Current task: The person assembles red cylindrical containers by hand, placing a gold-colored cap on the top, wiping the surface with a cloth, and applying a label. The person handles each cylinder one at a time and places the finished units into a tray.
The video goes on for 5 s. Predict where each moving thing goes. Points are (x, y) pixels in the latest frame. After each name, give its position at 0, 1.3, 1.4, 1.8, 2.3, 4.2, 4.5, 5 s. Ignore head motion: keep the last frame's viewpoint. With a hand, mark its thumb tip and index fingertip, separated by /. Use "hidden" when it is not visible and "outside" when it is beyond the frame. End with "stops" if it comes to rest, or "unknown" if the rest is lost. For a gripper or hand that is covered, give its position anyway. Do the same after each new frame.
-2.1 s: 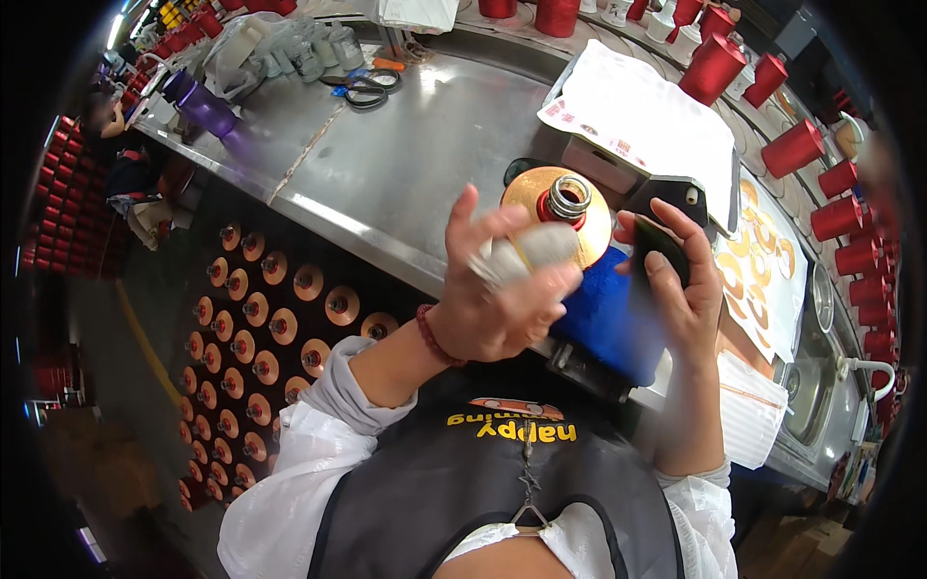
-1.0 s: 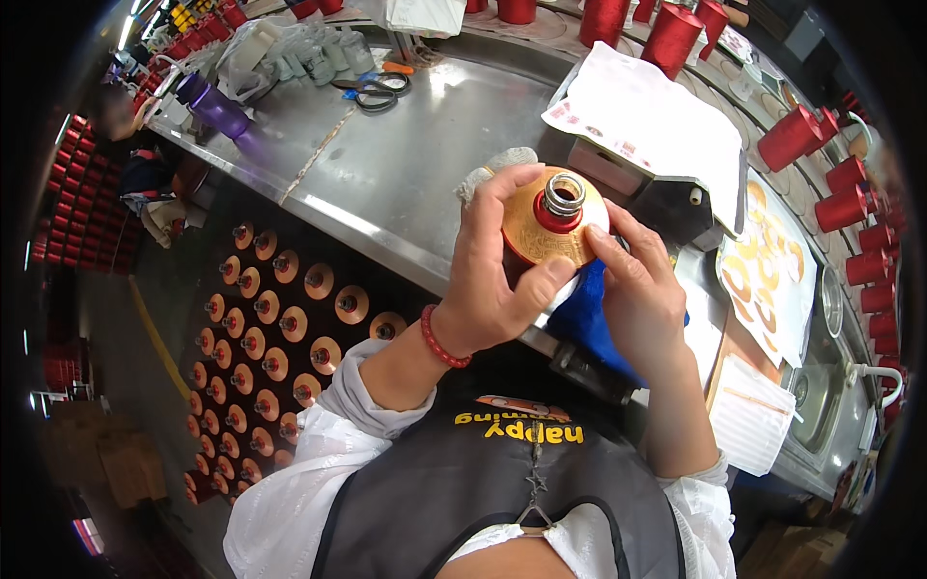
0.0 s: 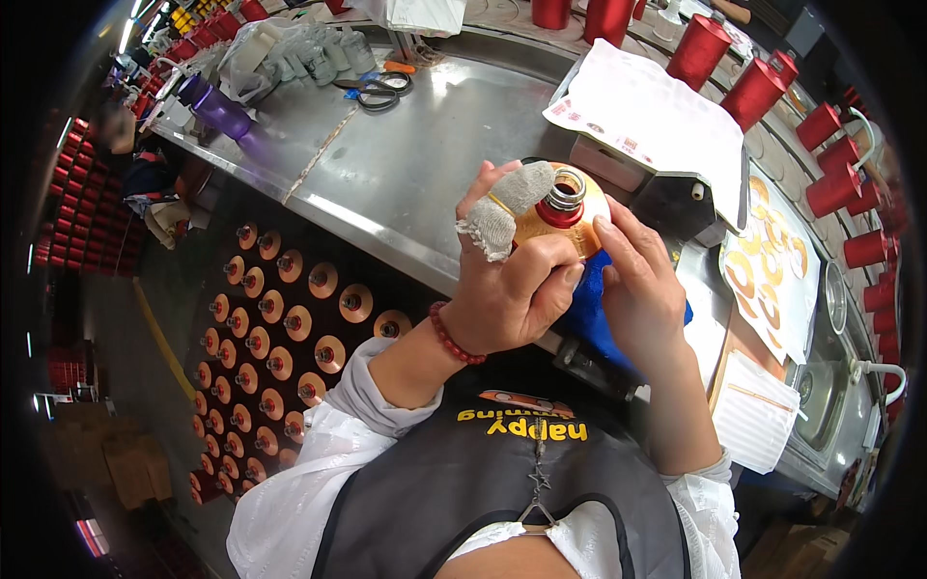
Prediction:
red bottle with gold top: (555, 230) (550, 230) (549, 230) (550, 229) (547, 232) (551, 276) (549, 275) (565, 273)
dark green squeegee: hidden hidden hidden hidden hidden (638, 258) (648, 219) (614, 202)
left hand: (574, 265)/(568, 247) (519, 253)/(539, 233) (512, 246)/(526, 212) (553, 242)/(532, 187) (534, 238)/(519, 183) (571, 353)/(556, 320) (574, 331)/(500, 195) (565, 345)/(539, 201)
right hand: (609, 265)/(590, 223) (599, 272)/(578, 241) (595, 267)/(578, 242) (591, 271)/(585, 242) (615, 278)/(578, 239) (626, 217)/(630, 201) (615, 196)/(624, 172) (605, 176)/(604, 152)

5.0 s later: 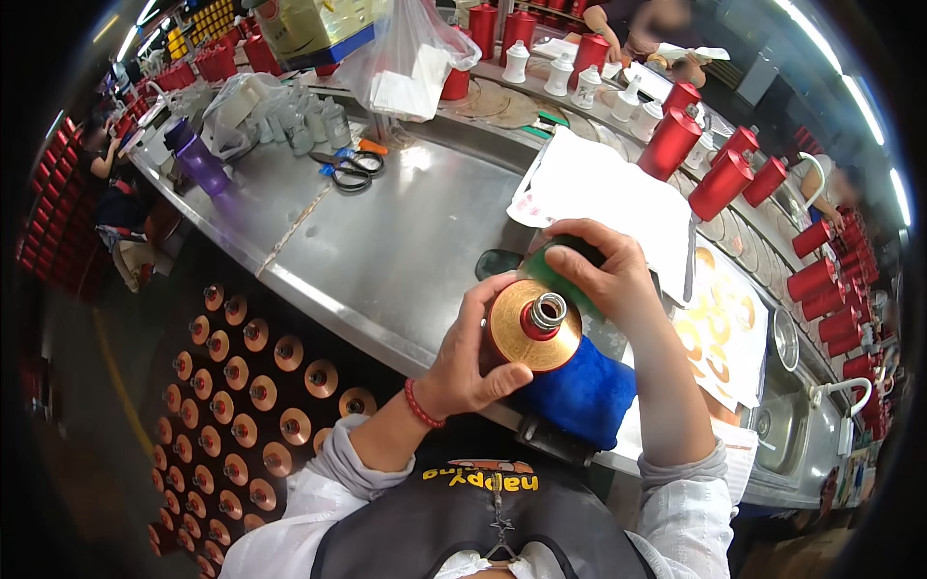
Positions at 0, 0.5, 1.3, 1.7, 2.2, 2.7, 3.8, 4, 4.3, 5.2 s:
red bottle with gold top: (530, 329) (532, 333) (534, 348) (539, 348) (540, 338) (541, 318) (537, 295) stops
dark green squeegee: (565, 272) (572, 261) (559, 266) (550, 271) (575, 271) (569, 260) (599, 276) (602, 265) (568, 301) (595, 278)
left hand: (536, 383)/(506, 275) (537, 390)/(496, 277) (545, 400)/(529, 292) (543, 396)/(540, 291) (537, 390)/(525, 264) (544, 367)/(559, 357) (537, 333)/(522, 243) (544, 344)/(521, 238) (546, 341)/(516, 240) (555, 331)/(506, 248)
right hand: (558, 252)/(556, 233) (548, 260)/(553, 242) (533, 268)/(544, 253) (518, 272)/(529, 251) (570, 245)/(569, 249) (561, 237)/(562, 240) (589, 248)/(594, 244) (594, 256)/(605, 246) (570, 321)/(580, 304) (583, 262)/(591, 260)

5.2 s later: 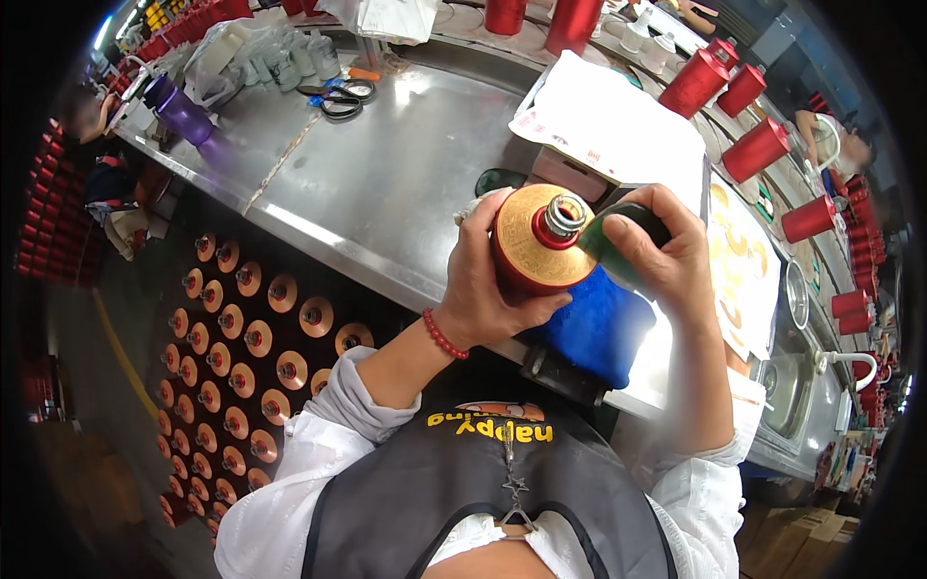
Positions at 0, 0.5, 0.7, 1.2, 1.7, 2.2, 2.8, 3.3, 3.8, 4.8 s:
red bottle with gold top: (542, 246) (540, 264) (544, 270) (544, 261) (531, 238) (521, 256) (512, 254) (516, 264) (536, 267) (565, 230)
dark green squeegee: (620, 243) (575, 174) (535, 175) hidden hidden hidden (649, 233) (602, 245) (547, 175) (521, 274)
left hand: (564, 299)/(506, 194) (549, 321)/(515, 199) (544, 324)/(521, 199) (530, 312)/(529, 230) (523, 308)/(552, 292) (560, 225)/(565, 182) (545, 300)/(496, 168) (552, 316)/(513, 184) (541, 337)/(536, 197) (572, 284)/(496, 179)
right hand: (606, 221)/(616, 216) (541, 174)/(551, 164) (505, 161)/(517, 148) (554, 321)/(573, 195) (527, 300)/(567, 194) (520, 314)/(570, 198) (627, 227)/(637, 177) (612, 218)/(611, 189) (528, 184)/(505, 153) (547, 314)/(525, 280)

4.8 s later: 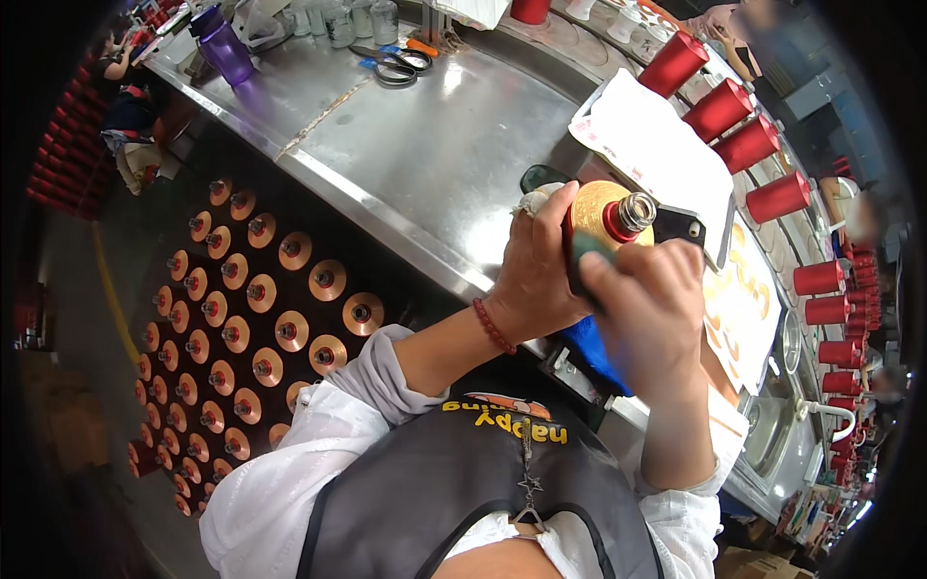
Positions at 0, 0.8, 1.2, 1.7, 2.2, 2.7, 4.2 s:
red bottle with gold top: (600, 236) (584, 216) (578, 216) (617, 255) (628, 263) (627, 272) (627, 272)
dark green squeegee: (591, 263) (666, 242) (674, 251) (682, 261) (689, 269) hidden hidden
clear label with gold lettering: (604, 159) (604, 159) (604, 159) (604, 159) (604, 159) (604, 159) (582, 146)
left hand: (607, 282)/(571, 182) (583, 271)/(561, 153) (559, 258)/(565, 195) (655, 200)/(639, 209) (655, 218)/(624, 197) (560, 124)/(524, 128) (552, 105)/(530, 103)
right hand: (602, 300)/(598, 268) (668, 238)/(667, 198) (579, 265)/(600, 203) (651, 259)/(642, 238) (694, 275)/(691, 248) (674, 192)/(660, 180) (660, 199)/(651, 197)

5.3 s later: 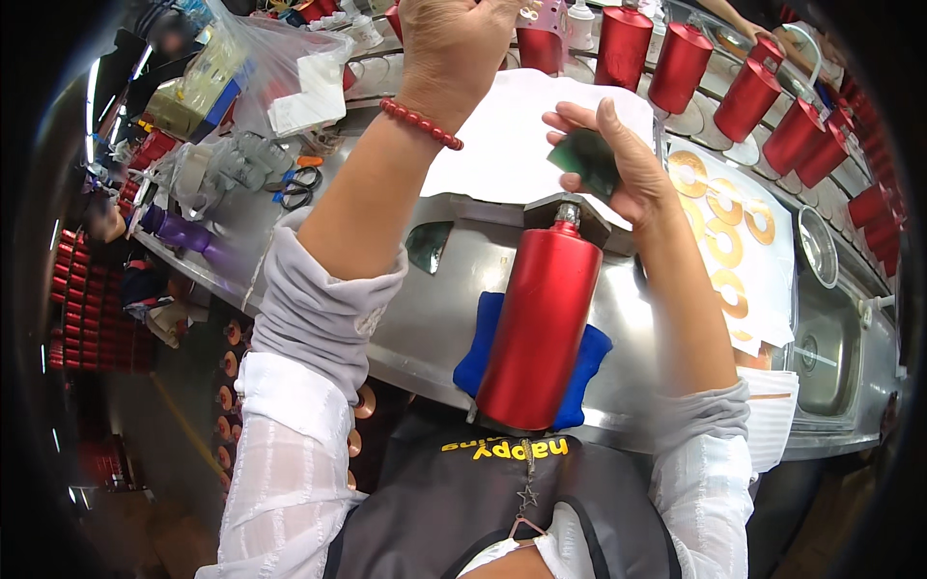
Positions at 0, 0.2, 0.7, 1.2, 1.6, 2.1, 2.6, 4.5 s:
dark green squeegee: (587, 159) (577, 137) hidden hidden hidden hidden hidden hidden
clear label with gold lettering: (533, 17) (532, 39) (542, 155) (633, 161) (605, 363) (540, 334) (542, 334) (548, 333)
left hand: outside (485, 1)/(490, 17) (487, 145)/(483, 154) (520, 423)/(502, 322) (507, 421)/(488, 311) (530, 383)/(543, 315) (549, 345)/(554, 258) (513, 385)/(517, 262)
right hand: (602, 95)/(556, 112) (597, 73)/(569, 89) (594, 128)/(610, 123) (657, 125)/(678, 124) (612, 288)/(617, 265) (574, 231)/(589, 222) (559, 317)/(579, 261) (544, 405)/(600, 305)

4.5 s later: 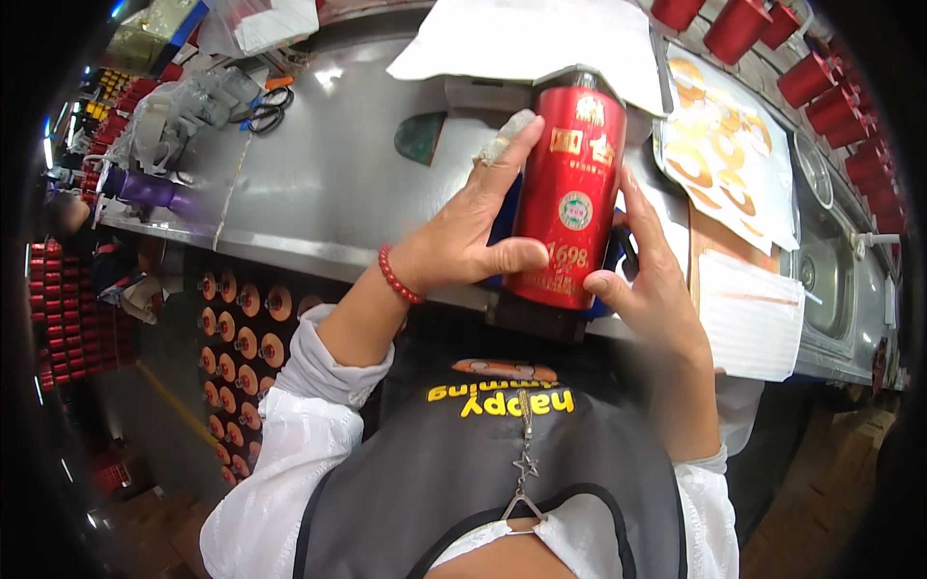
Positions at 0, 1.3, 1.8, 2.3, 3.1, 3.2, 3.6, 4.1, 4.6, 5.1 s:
dark green squeegee: hidden hidden hidden hidden (609, 151) (639, 130) (634, 196) (612, 282) (623, 299) (575, 341)
dark green squeegee: (420, 136) (420, 136) (420, 136) (420, 136) (429, 139) (432, 138) (544, 156) (520, 260) (512, 263) (510, 249)
left hand: (549, 248)/(534, 121) (549, 268)/(523, 148) (561, 287)/(523, 147) (566, 297)/(601, 194) (432, 139)/(416, 115) (430, 140)/(416, 115) (533, 133)/(517, 99) (528, 236)/(520, 206) (518, 237)/(514, 210) (516, 222)/(506, 197)
right hand: (580, 279)/(625, 170) (584, 277)/(625, 186) (579, 301)/(626, 182) (588, 283)/(634, 189) (596, 208)/(596, 190) (620, 156)/(619, 140) (642, 174)/(643, 159) (620, 266)/(625, 238) (626, 281)/(633, 257) (587, 353)/(582, 345)

